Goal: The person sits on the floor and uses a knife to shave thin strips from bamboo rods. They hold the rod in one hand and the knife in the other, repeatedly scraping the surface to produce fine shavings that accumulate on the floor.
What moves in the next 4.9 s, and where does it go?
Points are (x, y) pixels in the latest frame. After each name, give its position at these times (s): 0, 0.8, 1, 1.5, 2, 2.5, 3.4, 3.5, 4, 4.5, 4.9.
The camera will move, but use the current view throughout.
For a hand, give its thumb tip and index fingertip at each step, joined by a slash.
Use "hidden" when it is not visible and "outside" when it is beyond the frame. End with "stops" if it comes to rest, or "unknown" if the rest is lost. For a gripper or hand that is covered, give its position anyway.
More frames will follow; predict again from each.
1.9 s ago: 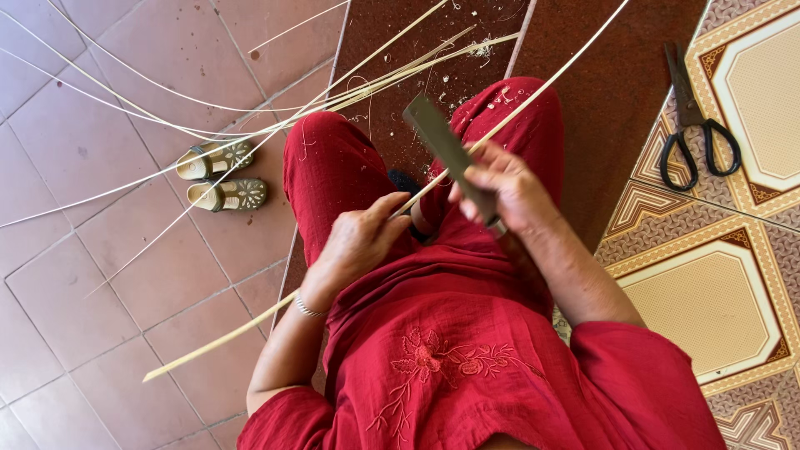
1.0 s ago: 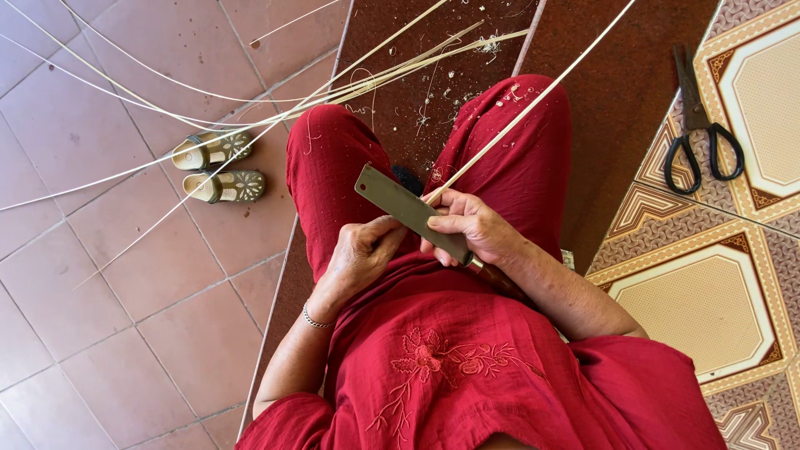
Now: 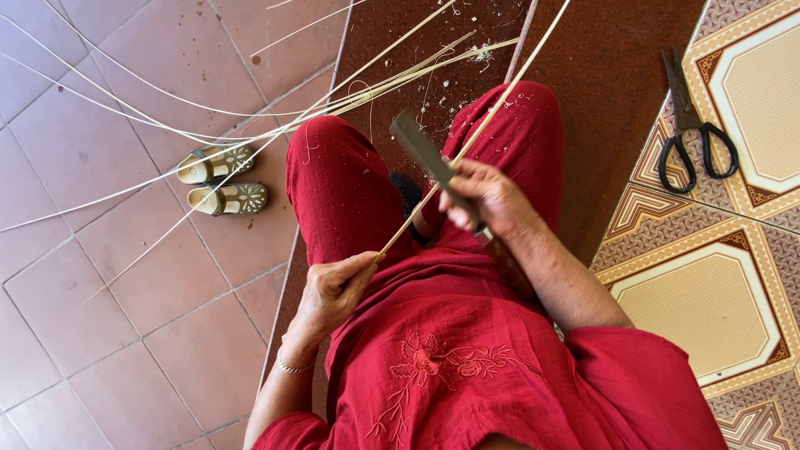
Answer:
broad knife with wooden handle: (455, 191) (464, 183) (453, 198) (451, 202) (466, 174) (501, 146) (513, 154) (514, 157) (518, 153) (501, 142) (491, 143)
long bamboo strip: (425, 200) (428, 191) (423, 197) (415, 210) (413, 209) (393, 195) (136, 234) (169, 191) (327, 100) (317, 88) hidden
left hand: (374, 266)/(378, 253) (347, 274)/(350, 260) (358, 269)/(360, 250) (373, 264)/(375, 249) (354, 278)/(356, 261) (330, 275)/(330, 261) (131, 224)/(125, 223) (166, 175)/(165, 173) (362, 69)/(370, 69) (357, 47)/(322, 21) (411, 85)/(412, 62)
right hand: (455, 182)/(444, 182) (466, 168)/(454, 167) (453, 182)/(442, 180) (447, 190)/(430, 187) (467, 163)/(449, 159) (508, 125)/(483, 105) (514, 122)/(485, 100) (516, 125)/(487, 103) (523, 128)/(497, 104) (507, 130)/(485, 112) (499, 131)/(478, 113)

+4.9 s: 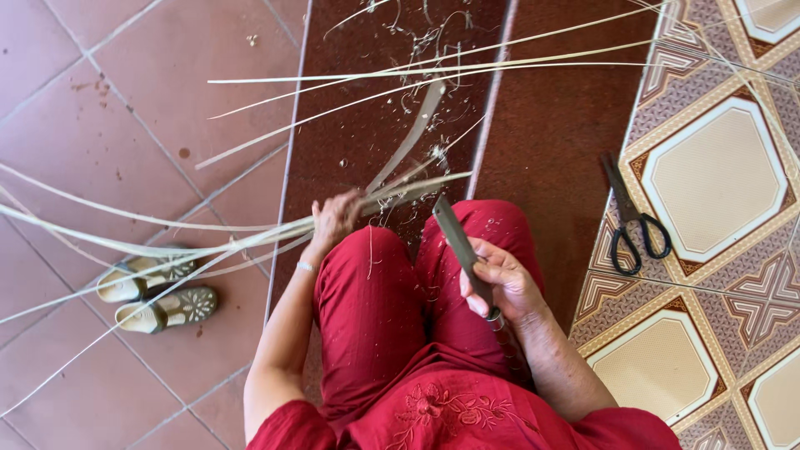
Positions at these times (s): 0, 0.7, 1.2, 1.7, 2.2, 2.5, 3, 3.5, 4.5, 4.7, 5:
broad knife with wooden handle: (472, 273) (472, 273) (486, 271) (458, 270) (467, 289) (480, 277) (487, 269) (476, 287) (534, 285) (520, 290) (502, 290)
thin bamboo strip: (500, 67) (500, 67) (465, 63) (477, 196) (420, 262) (418, 261) (423, 264) (420, 273) (380, 161) stops
long bamboo strip: hidden hidden (698, 266) (698, 266) (698, 266) (698, 266) (698, 266) (698, 266) (556, 326) (577, 362) (569, 381)
left hand: (373, 192)/(371, 169) (447, 51)/(443, 12) (468, 45)/(473, 39) (383, 258)/(389, 251) (374, 306)/(375, 301) (354, 318)/(355, 313) (353, 333)/(352, 327) (403, 313)/(404, 298) (461, 271)/(461, 260) (434, 297)/(432, 295) (392, 331)/(388, 332)
right hand: (481, 264)/(453, 237) (479, 264)/(446, 241) (489, 254)/(455, 230) (463, 256)/(444, 224) (467, 273)/(458, 254) (484, 261)/(476, 243) (493, 250)/(486, 232) (480, 265)/(469, 239) (548, 281)/(516, 246) (530, 282)/(511, 250) (509, 278)/(497, 269)

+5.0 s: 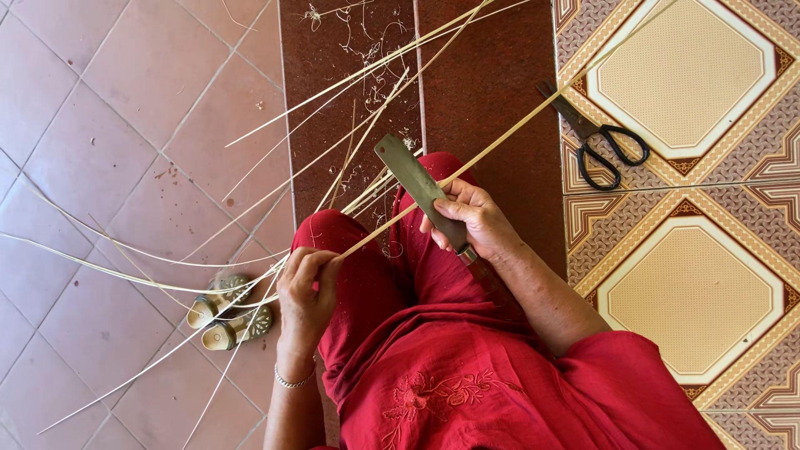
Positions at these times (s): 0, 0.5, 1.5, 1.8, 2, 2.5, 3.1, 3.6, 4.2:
broad knife with wooden handle: (440, 215) (438, 207) (416, 233) (421, 225) (410, 240) (416, 234) (400, 258) (399, 278) (393, 271)
long bamboo strip: (400, 215) (374, 238) (354, 266) (335, 288) (329, 297) (336, 294) (330, 298) (356, 264) (340, 310)
left hand: (339, 258)/(335, 259) (300, 304)/(292, 308) (345, 288)/(344, 284) (327, 312)/(326, 307) (340, 305)/(337, 288) (359, 279)/(356, 279) (353, 283)/(349, 280) (380, 238)/(367, 222) (369, 223)/(365, 225)
right hand: (440, 201)/(431, 198) (439, 194)/(432, 192) (414, 219)/(406, 216) (420, 211)/(411, 197) (407, 228)/(398, 214) (414, 223)/(405, 209) (400, 246)/(385, 228) (385, 266)/(374, 248) (386, 263)/(376, 247)

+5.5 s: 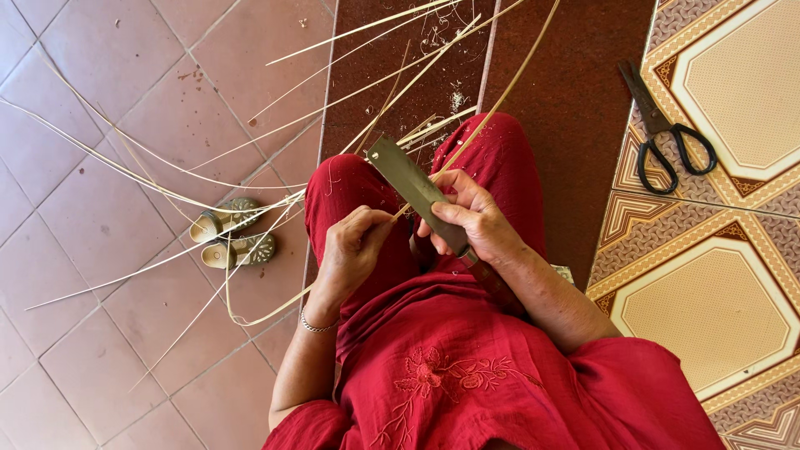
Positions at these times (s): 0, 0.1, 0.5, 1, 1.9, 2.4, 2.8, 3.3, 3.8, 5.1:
broad knife with wooden handle: (438, 219) (446, 207) (468, 192) (433, 218) (500, 166) (574, 144) (441, 225) (436, 229) (431, 228) (461, 212)
long bamboo strip: (362, 244) (357, 247) (334, 260) (345, 274) (302, 272) (292, 270) (310, 295) (309, 294) (297, 310) (304, 290)
left hand: (391, 225)/(390, 220) (384, 231)/(384, 227) (360, 247)/(360, 244) (396, 228)/(397, 223) (331, 257)/(332, 254) (334, 241)/(327, 234) (394, 213)/(395, 209) (408, 227)/(411, 224) (400, 226)/(404, 224) (404, 234)/(406, 231)
right hand: (439, 203)/(429, 183) (447, 196)/(438, 175) (470, 180)/(465, 159) (436, 209)/(429, 193) (504, 161)/(503, 143) (582, 116)/(579, 104) (444, 215)/(428, 187) (441, 221)/(431, 207) (438, 221)/(426, 206) (466, 200)/(460, 193)

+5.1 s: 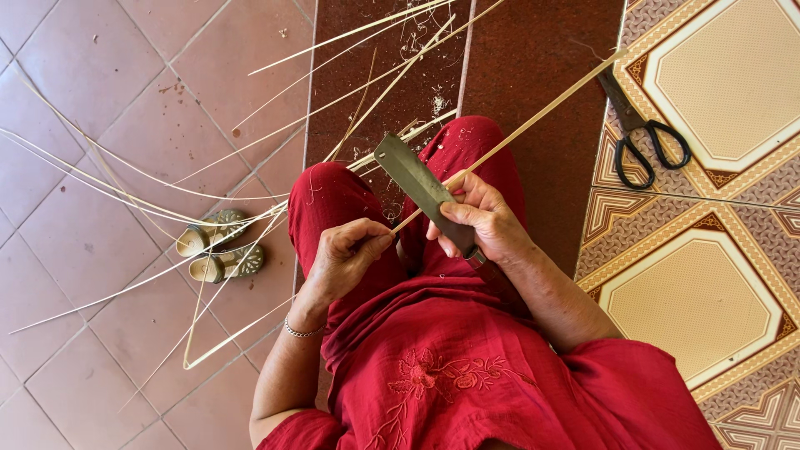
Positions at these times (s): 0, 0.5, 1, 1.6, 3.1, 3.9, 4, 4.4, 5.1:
broad knife with wooden handle: (444, 215) (477, 181) (529, 163) (556, 161) (504, 189) (469, 188) (474, 182) (428, 228) (426, 235)
long bamboo strip: (290, 300) (267, 316) (254, 316) (253, 311) (255, 283) (291, 335) (287, 328) (269, 398) (262, 409)
left hand: (389, 239)/(391, 236) (365, 252)/(368, 250) (345, 262)/(348, 258) (340, 237)/(344, 236) (367, 215)/(362, 205) (397, 234)/(396, 222) (383, 240)/(384, 227) (404, 226)/(406, 212) (401, 240)/(408, 254)
right hand: (448, 203)/(442, 196) (486, 173)/(483, 164) (538, 148)/(535, 140) (568, 144)/(559, 134) (512, 173)/(498, 133) (478, 180)/(457, 142) (483, 174)/(464, 136) (432, 221)/(411, 189) (438, 236)/(414, 217)

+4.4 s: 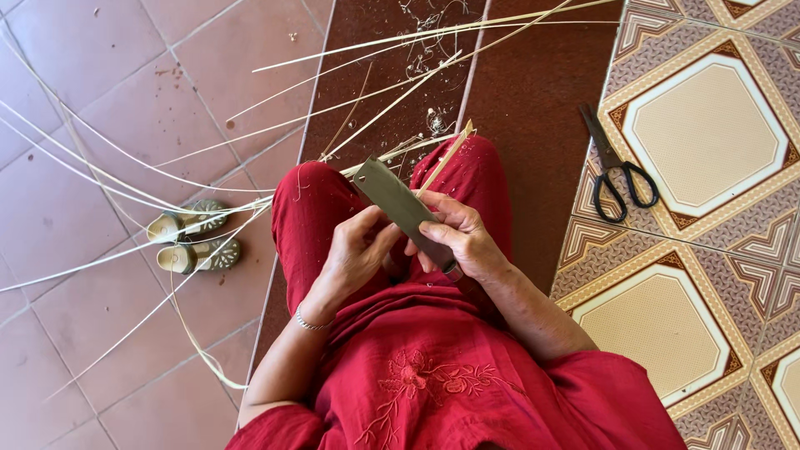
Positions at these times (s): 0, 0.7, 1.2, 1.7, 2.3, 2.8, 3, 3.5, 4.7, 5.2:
broad knife with wooden handle: (421, 231) (420, 236) (485, 193) (434, 235) (459, 213) (474, 201) (447, 224) (442, 225) (406, 254) (429, 224)
long bamboo strip: (240, 386) (231, 396) (245, 374) (252, 371) (253, 369) (228, 401) (237, 383) (218, 407) (220, 400) (216, 386)
left hand: (397, 227)/(401, 214) (393, 240)/(398, 255) (387, 253)/(395, 259) (381, 254)/(386, 234) (375, 261)/(388, 236) (373, 250)/(376, 240) (367, 254)/(377, 250) (375, 267)/(385, 282) (374, 233)/(387, 235) (336, 203)/(339, 201)
right hand: (426, 224)/(408, 192) (432, 238)/(410, 218) (494, 188)/(481, 156) (440, 231)/(423, 199) (466, 209)/(448, 178) (487, 199)/(462, 159) (457, 222)/(446, 169) (449, 223)/(430, 188) (415, 252)/(394, 215) (437, 221)/(418, 189)

